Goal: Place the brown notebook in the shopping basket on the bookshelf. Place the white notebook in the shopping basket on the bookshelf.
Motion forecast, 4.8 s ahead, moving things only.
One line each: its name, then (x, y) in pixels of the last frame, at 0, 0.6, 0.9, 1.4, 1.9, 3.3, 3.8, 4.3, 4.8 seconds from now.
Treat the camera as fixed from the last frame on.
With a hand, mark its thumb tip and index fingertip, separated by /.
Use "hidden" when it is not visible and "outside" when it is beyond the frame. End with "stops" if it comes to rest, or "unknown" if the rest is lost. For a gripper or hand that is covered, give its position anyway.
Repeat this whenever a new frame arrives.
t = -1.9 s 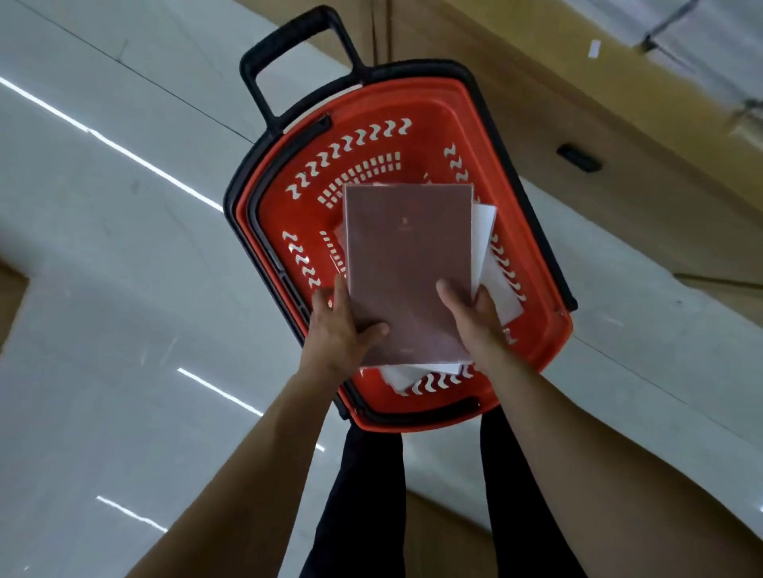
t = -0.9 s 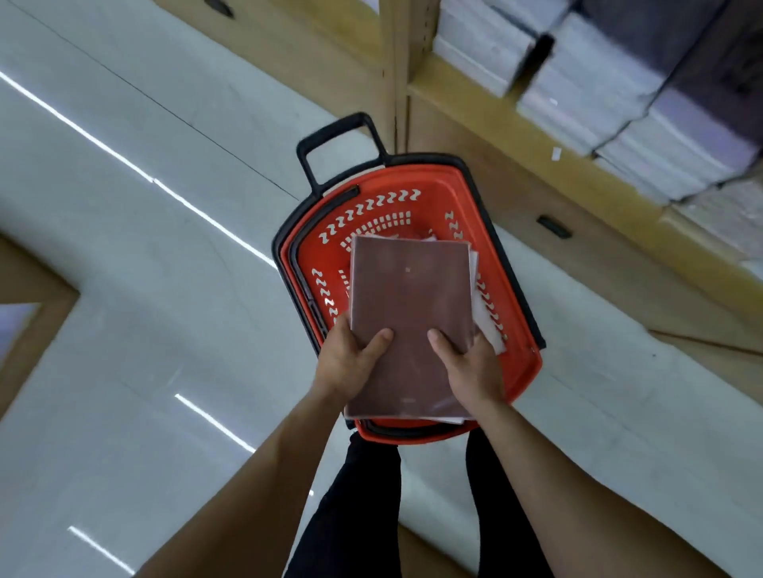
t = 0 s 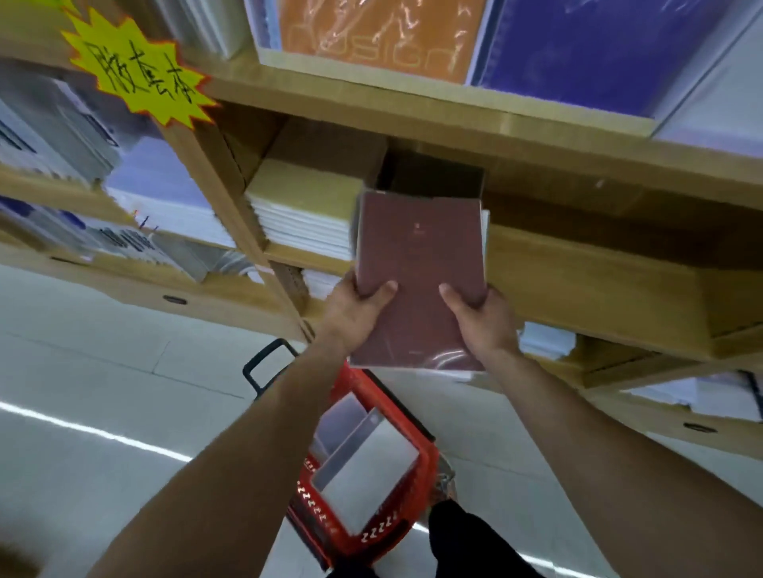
stack of brown notebooks: (420, 280) (436, 244) (439, 215) (441, 208) (443, 191) stops
left hand: (396, 286)/(377, 279) (406, 273)/(390, 260) (404, 233)/(398, 231) (393, 234)/(396, 229) (389, 201)/(388, 205) (387, 246)/(382, 256) (387, 244)/(379, 239) (386, 249)/(383, 234) (325, 422)/(317, 412)
right hand: (445, 285)/(456, 283) (473, 271)/(472, 266) (470, 244)/(470, 244) (474, 246)/(474, 237) (468, 223)/(475, 216) (446, 263)/(463, 256) (445, 262)/(461, 258) (436, 273)/(456, 263) (393, 414)/(416, 397)

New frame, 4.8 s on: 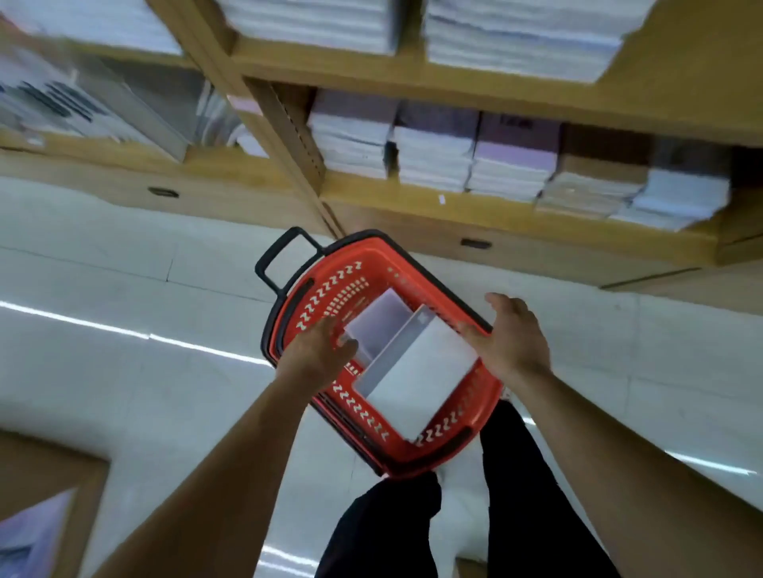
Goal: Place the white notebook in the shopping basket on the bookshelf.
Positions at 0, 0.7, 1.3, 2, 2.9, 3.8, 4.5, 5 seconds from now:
stack of white notebooks with gray spine: (417, 372) (422, 374) (407, 368) (404, 364) (371, 350) (429, 311) outside outside
left hand: (364, 333)/(351, 320) (388, 368)/(378, 351) (378, 367)/(368, 354) (390, 366)/(377, 338) (355, 360)/(341, 344) (389, 316)/(364, 279) outside/(743, 132) outside/(708, 41)
right hand: (460, 318)/(489, 293) (425, 384)/(441, 394) (410, 388)/(434, 388) (410, 380)/(429, 384) (375, 365)/(400, 357) (478, 330)/(516, 310) outside outside

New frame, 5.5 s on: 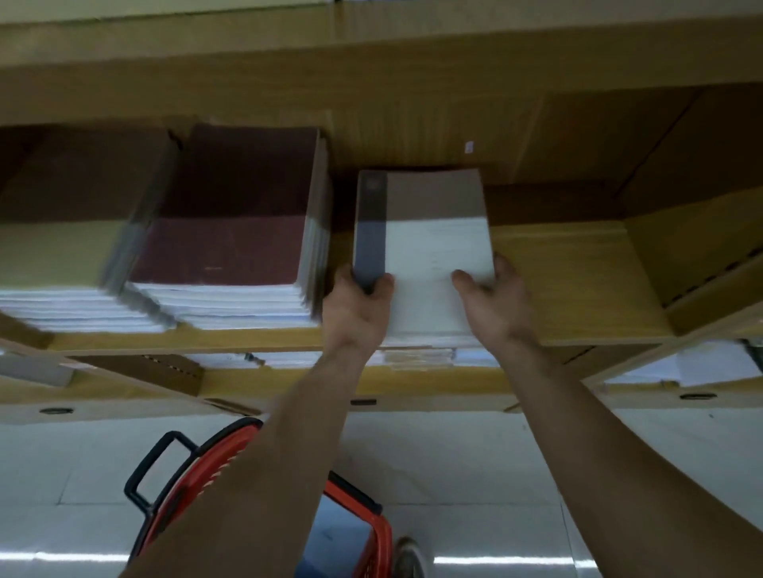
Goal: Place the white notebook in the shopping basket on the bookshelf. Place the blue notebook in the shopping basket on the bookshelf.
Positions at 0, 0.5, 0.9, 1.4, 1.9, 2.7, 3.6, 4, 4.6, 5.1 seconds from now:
stack of white notebooks with gray spine: (423, 253) (426, 239) (427, 237) (428, 236) (428, 239) (421, 259) stops
stack of blue notebooks: (334, 542) (334, 542) (334, 542) (334, 542) (334, 542) (334, 542) (337, 561) (326, 552) (318, 543) (320, 549)
left hand: (387, 273)/(362, 266) (397, 268)/(369, 250) (398, 267)/(374, 252) (386, 320)/(358, 297) (399, 303)/(354, 276) (278, 495)/(280, 468) (286, 548)/(282, 522) (287, 547)/(287, 527) (284, 547)/(281, 521) (278, 555)/(275, 531)
right hand: (461, 268)/(470, 258) (460, 252)/(470, 238) (465, 244)/(473, 232) (459, 325)/(488, 277) (477, 290)/(487, 270) (380, 519)/(431, 476) (318, 566)/(358, 559) (303, 572)/(347, 560) (296, 559)/(341, 550) (304, 559)/(334, 550)

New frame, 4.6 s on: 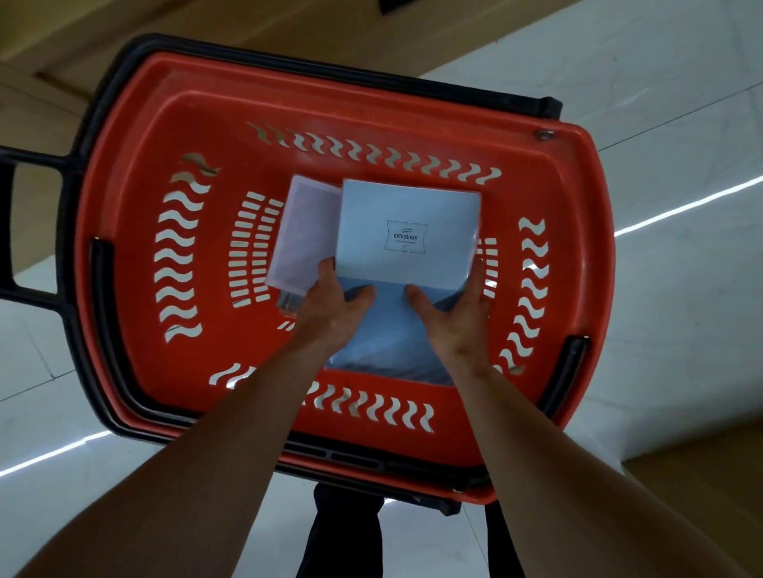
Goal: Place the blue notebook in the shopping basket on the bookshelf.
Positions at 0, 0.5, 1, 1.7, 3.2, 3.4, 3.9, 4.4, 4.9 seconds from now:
left hand: (373, 282)/(345, 255) (368, 297)/(344, 271) (364, 290)/(336, 249) unknown
right hand: (403, 286)/(464, 252) (417, 279)/(453, 256) (415, 280)/(442, 255) unknown

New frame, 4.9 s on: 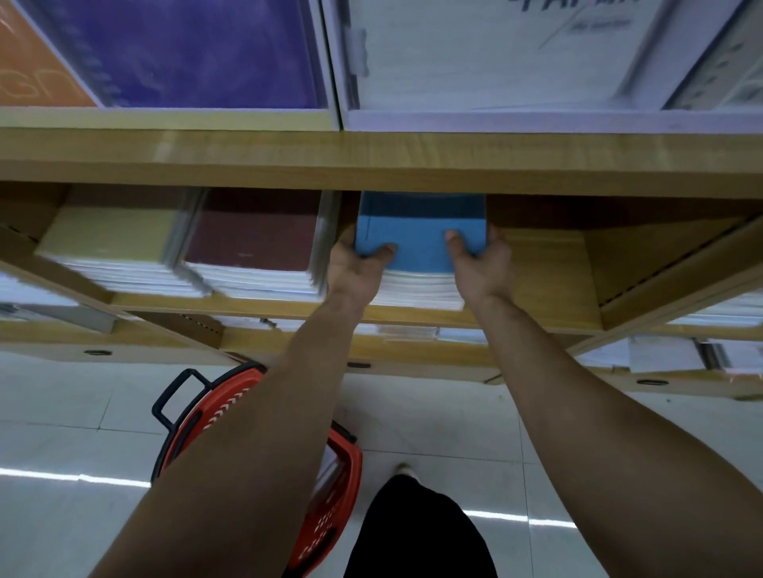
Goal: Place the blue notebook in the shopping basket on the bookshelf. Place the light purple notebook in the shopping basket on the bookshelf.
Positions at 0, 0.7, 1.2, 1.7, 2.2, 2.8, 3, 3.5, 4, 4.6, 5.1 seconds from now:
stack of blue notebooks: (422, 231) (420, 235) (423, 228) (425, 207) (423, 215) stops
stack of light purple notebooks: (327, 467) (327, 467) (327, 467) (327, 467) (327, 467) (327, 467) (327, 467) (288, 449) (283, 457) stops
left hand: (393, 250)/(374, 233) (392, 247)/(376, 229) (381, 292)/(368, 276) (369, 281)/(362, 283) (311, 384)/(309, 373) (231, 482)/(224, 466) (247, 476)/(237, 466) (273, 468)/(268, 479) (275, 474)/(270, 483) (265, 473)/(254, 482) (271, 473)/(254, 479)
right hand: (448, 232)/(465, 227) (437, 241)/(462, 226) (444, 288)/(458, 279) (444, 291)/(458, 283) (412, 377)/(443, 358) (278, 485)/(299, 460) (286, 467)/(301, 449) (299, 455)/(313, 423) (292, 469)/(305, 433) (288, 471)/(301, 432) (292, 461)/(307, 429)

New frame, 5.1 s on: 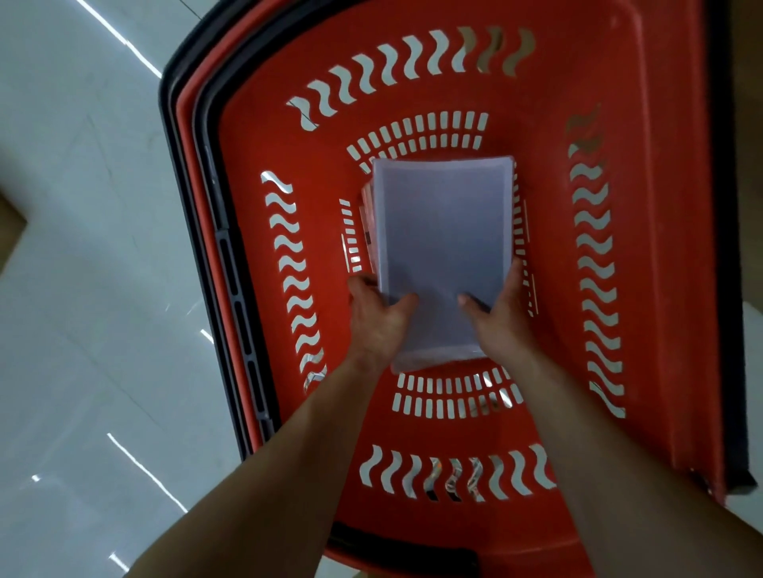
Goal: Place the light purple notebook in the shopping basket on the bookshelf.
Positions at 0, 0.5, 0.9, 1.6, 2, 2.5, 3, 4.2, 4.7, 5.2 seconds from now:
stack of light purple notebooks: (444, 260) (456, 256) (435, 275) (292, 297) (290, 307) hidden hidden hidden hidden hidden
left hand: (417, 287)/(377, 271) (436, 283)/(401, 260) (382, 347)/(344, 278) (161, 362)/(112, 284) outside unknown
right hand: (462, 292)/(522, 254) (458, 280)/(520, 255) (446, 330)/(482, 295) (251, 340)/(315, 317) (197, 411)/(334, 367) unknown

